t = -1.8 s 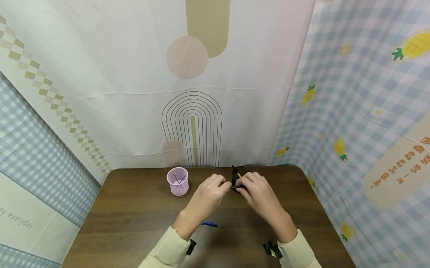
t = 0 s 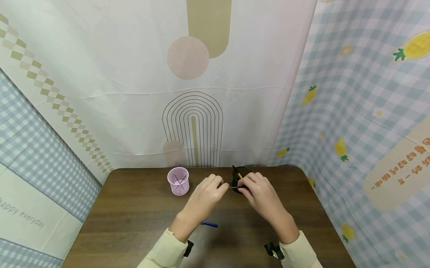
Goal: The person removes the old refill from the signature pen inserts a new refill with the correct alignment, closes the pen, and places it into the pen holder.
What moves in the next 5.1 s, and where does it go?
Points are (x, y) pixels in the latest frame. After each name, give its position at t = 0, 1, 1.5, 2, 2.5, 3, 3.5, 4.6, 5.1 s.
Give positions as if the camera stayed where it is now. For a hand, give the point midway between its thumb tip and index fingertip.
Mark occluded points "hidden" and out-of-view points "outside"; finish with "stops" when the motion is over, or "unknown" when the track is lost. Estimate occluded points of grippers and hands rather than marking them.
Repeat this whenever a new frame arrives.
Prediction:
thin pen refill: (233, 188) (229, 187) (223, 187) (219, 186) (218, 189) (217, 189) (217, 192) (214, 202) (213, 202)
left hand: (225, 186) (217, 187) (211, 187) (209, 185) (209, 188) (210, 189) (212, 191) (211, 200) (210, 200)

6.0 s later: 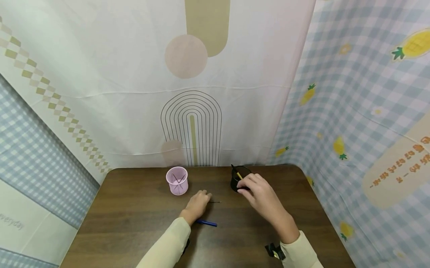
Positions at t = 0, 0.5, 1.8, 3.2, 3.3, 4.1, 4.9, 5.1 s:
left hand: (208, 200) (207, 200) (200, 188) (185, 175) (184, 175) (183, 174) (182, 178) (182, 178)

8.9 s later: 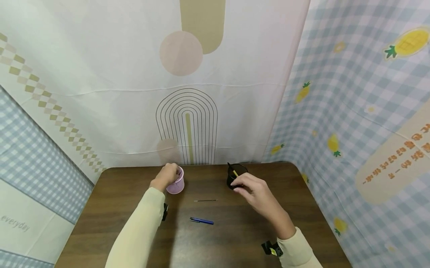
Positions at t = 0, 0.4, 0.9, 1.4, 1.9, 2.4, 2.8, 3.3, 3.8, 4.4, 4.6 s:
dark pen grip section: (237, 186) (238, 186) (239, 184) (240, 183) (241, 181) (241, 181) (240, 179) (239, 177) (237, 177) stops
thin pen refill: hidden (179, 173) (179, 169) (183, 167) (188, 167) (196, 167) (201, 167) (211, 171) (218, 174) (225, 179) (225, 178)
left hand: (177, 176) (179, 174) (182, 170) (187, 167) (192, 168) (197, 167) (202, 168) (208, 170) (214, 172) (221, 176) (221, 176)
right hand: (234, 188) (235, 188) (236, 186) (238, 184) (238, 183) (238, 182) (238, 181) (238, 179) (235, 178) stops

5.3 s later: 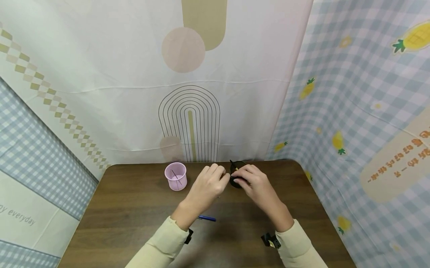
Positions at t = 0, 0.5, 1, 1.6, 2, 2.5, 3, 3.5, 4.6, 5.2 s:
left hand: (227, 175) (227, 177) (219, 178) (216, 177) (216, 175) (222, 176) (226, 177) (222, 177) (222, 176) (214, 180)

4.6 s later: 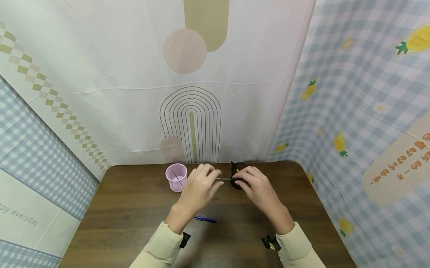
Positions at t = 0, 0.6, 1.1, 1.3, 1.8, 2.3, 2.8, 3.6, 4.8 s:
blue pen barrel: (205, 219) (205, 219) (205, 219) (205, 219) (205, 219) (205, 219) (209, 221) (208, 218) (207, 206)
left hand: (223, 178) (215, 182) (213, 192) (213, 197) (210, 204) (208, 213) (208, 215) (207, 217) (206, 204)

